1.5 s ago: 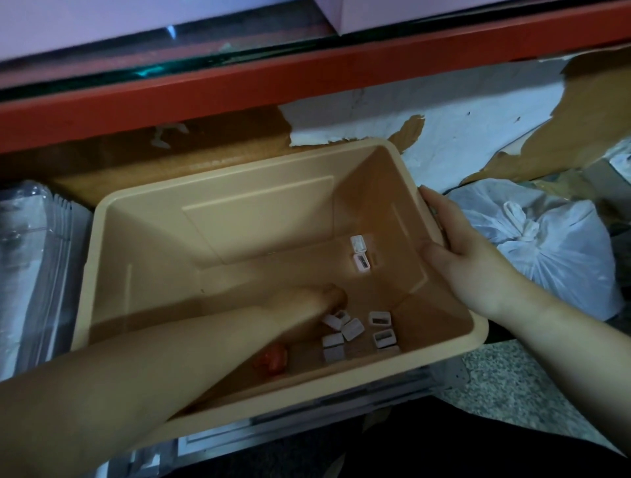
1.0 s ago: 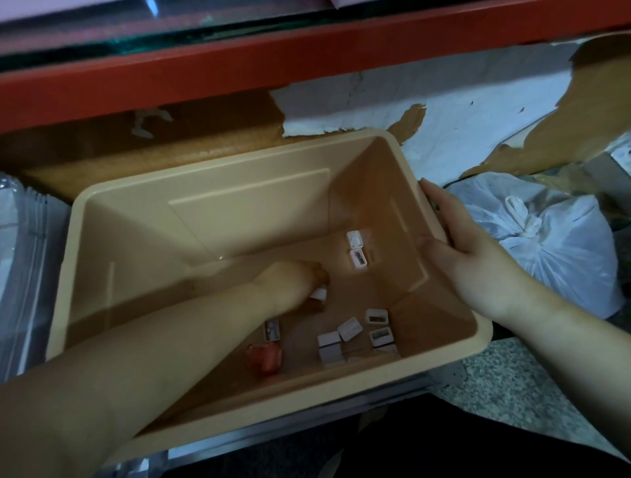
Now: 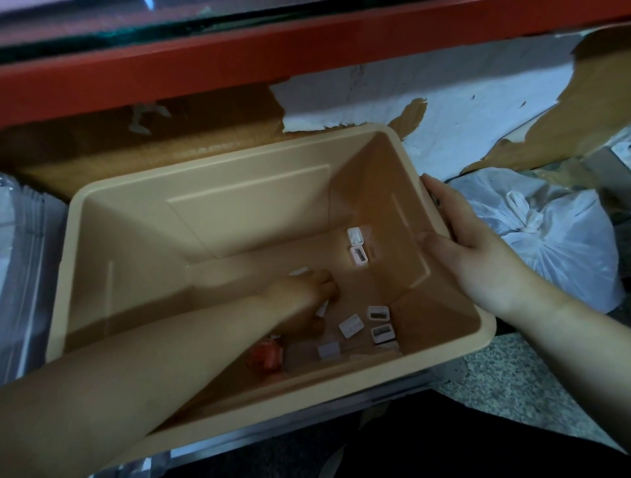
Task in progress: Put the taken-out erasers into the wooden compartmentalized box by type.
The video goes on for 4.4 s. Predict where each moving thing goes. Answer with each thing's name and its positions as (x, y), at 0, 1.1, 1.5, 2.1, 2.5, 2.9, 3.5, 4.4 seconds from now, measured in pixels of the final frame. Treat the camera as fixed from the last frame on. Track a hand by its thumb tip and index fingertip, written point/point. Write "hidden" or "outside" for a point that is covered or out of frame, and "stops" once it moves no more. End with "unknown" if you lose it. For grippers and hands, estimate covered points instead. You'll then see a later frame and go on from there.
bunch of small white sharpeners: (321, 307) (349, 321) (335, 299) (316, 277) (268, 169) hidden hidden hidden
left hand: (327, 320)/(339, 288) (356, 318)/(356, 311) (351, 304)/(342, 275) (316, 283)/(322, 264) (303, 172)/(297, 129) unknown
right hand: (413, 226)/(409, 168) (411, 227)/(408, 166) (411, 227)/(407, 168) (415, 223)/(412, 166) (410, 182)/(439, 90) unknown

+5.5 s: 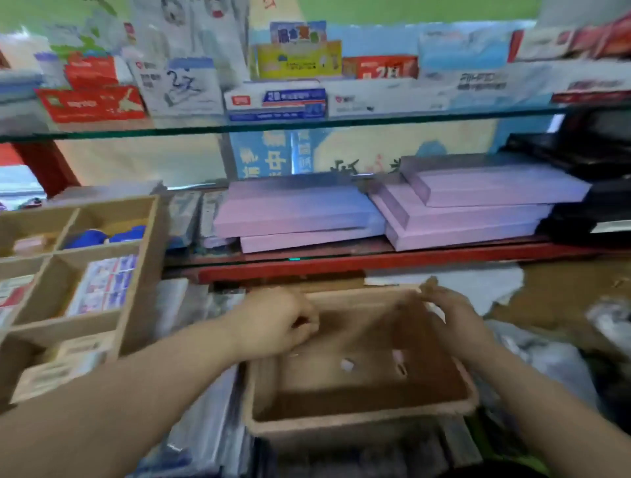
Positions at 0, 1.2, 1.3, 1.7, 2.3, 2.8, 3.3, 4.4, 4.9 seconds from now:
bunch of small white sharpeners: (419, 424) (419, 424) (419, 424) (419, 424) (419, 424) (419, 424) (421, 425) (376, 395) (347, 362)
small white sharpener: hidden hidden hidden hidden hidden hidden hidden (384, 384) (365, 369)
left hand: (327, 320)/(323, 320) (390, 359)/(407, 342) (390, 360)/(406, 343) (372, 383)/(371, 383) (387, 409)/(387, 386) (403, 411)/(405, 397) (427, 423)/(420, 397) (381, 402)/(380, 381) (350, 368)/(350, 342)
right hand: (424, 311)/(411, 294) (436, 326)/(430, 308) (436, 326)/(430, 309) (436, 327)/(429, 309) (436, 326)/(428, 310) (435, 326)/(428, 310) (436, 327)/(428, 310) (436, 328)/(427, 311) (435, 325)/(435, 308)

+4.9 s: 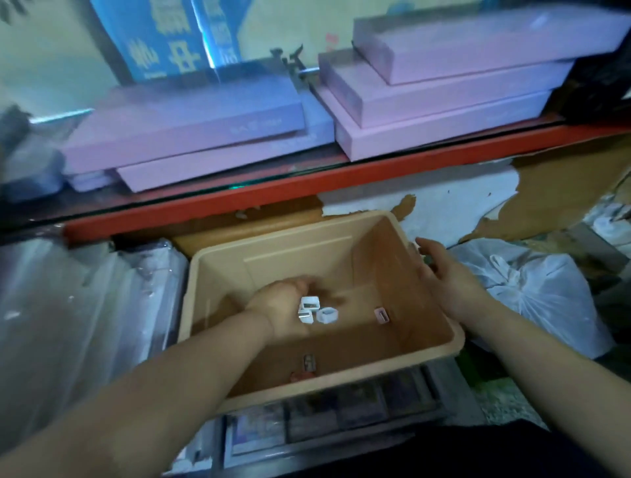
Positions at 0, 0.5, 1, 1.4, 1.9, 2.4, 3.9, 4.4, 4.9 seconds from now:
bunch of small white sharpeners: (309, 309) outside outside outside outside outside hidden hidden hidden
small grey sharpener: (310, 363) (310, 363) (310, 363) (310, 363) (310, 363) (310, 363) (310, 363) (329, 367) (348, 371)
left hand: (312, 315)/(311, 285) (49, 257)/(19, 195) outside outside outside outside unknown
right hand: (410, 253)/(409, 232) (217, 210)/(208, 167) outside outside outside outside (402, 272)/(388, 238) (408, 278)/(384, 246) (408, 281)/(384, 249)

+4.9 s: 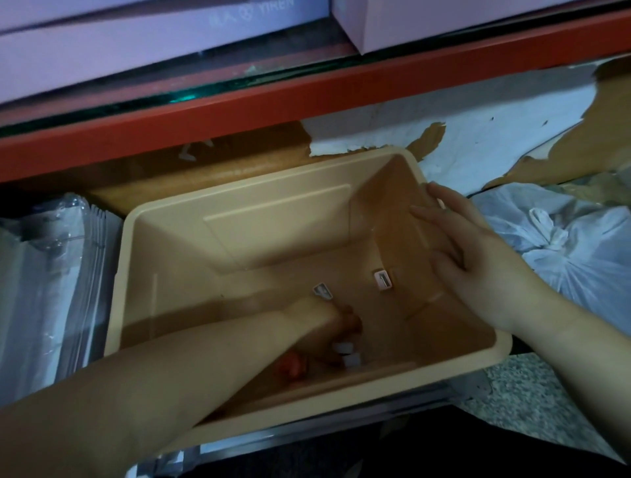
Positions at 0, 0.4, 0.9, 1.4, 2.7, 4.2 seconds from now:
small pink sharpener: (383, 280) (383, 280) (383, 280) (383, 280) (374, 260) hidden
small pale sharpener: (352, 361) (348, 331) (321, 292) (332, 286) (360, 257) hidden
small white sharpener: (322, 292) (322, 292) (337, 272) (351, 301) (351, 301) hidden
left hand: (343, 358)/(356, 331) (338, 329)/(345, 320) (330, 305)/(329, 256) (337, 296)/(341, 269) (360, 255)/(368, 250) unknown
right hand: (430, 251)/(400, 206) (425, 251)/(401, 211) (421, 254)/(397, 207) (417, 258)/(404, 214) (419, 251)/(401, 199) unknown

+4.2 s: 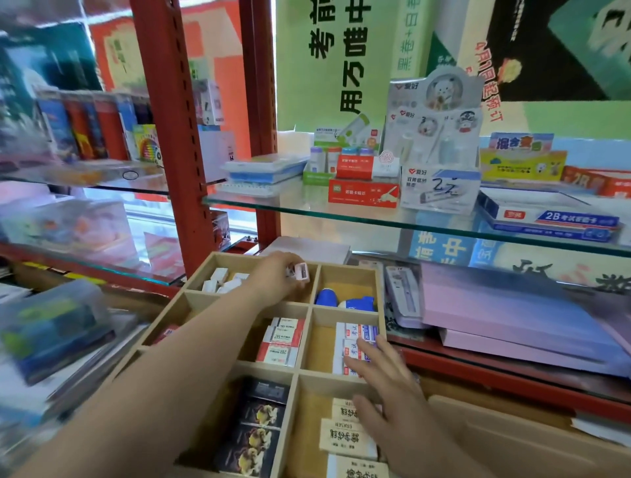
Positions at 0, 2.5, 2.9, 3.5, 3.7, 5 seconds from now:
red pencil sharpener: outside outside outside outside outside (161, 382)
small pink sharpener: (301, 271) hidden hidden hidden hidden (305, 293)
right hand: (346, 381)/(332, 340) outside outside outside outside (337, 448)/(320, 415)

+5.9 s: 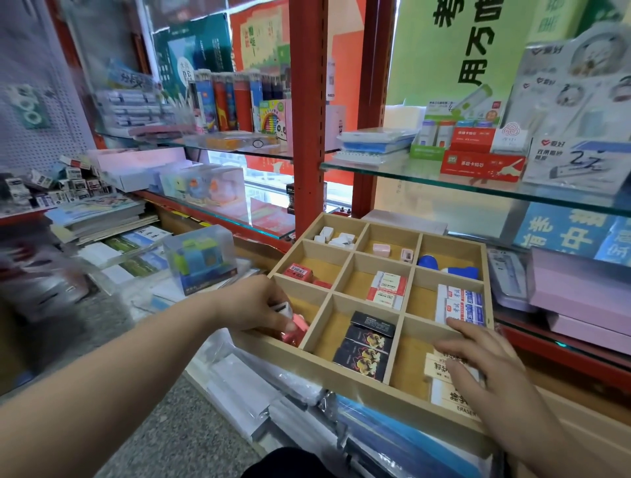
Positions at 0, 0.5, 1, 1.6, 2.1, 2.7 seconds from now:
red pencil sharpener: (295, 329) (295, 322) (295, 322) (295, 322) (301, 314) (280, 310)
small white sharpener: (284, 310) (297, 265) (382, 245) (388, 253) stops
left hand: (298, 324)/(274, 317) (310, 276)/(309, 266) (379, 240)/(383, 233) (319, 271)/(318, 267) (307, 309)/(296, 293) (271, 301)/(279, 277)
right hand: (441, 363)/(425, 354) (436, 351)/(428, 350) (446, 364)/(424, 343) (452, 359)/(427, 361) (452, 357)/(434, 358) (447, 355)/(436, 359)

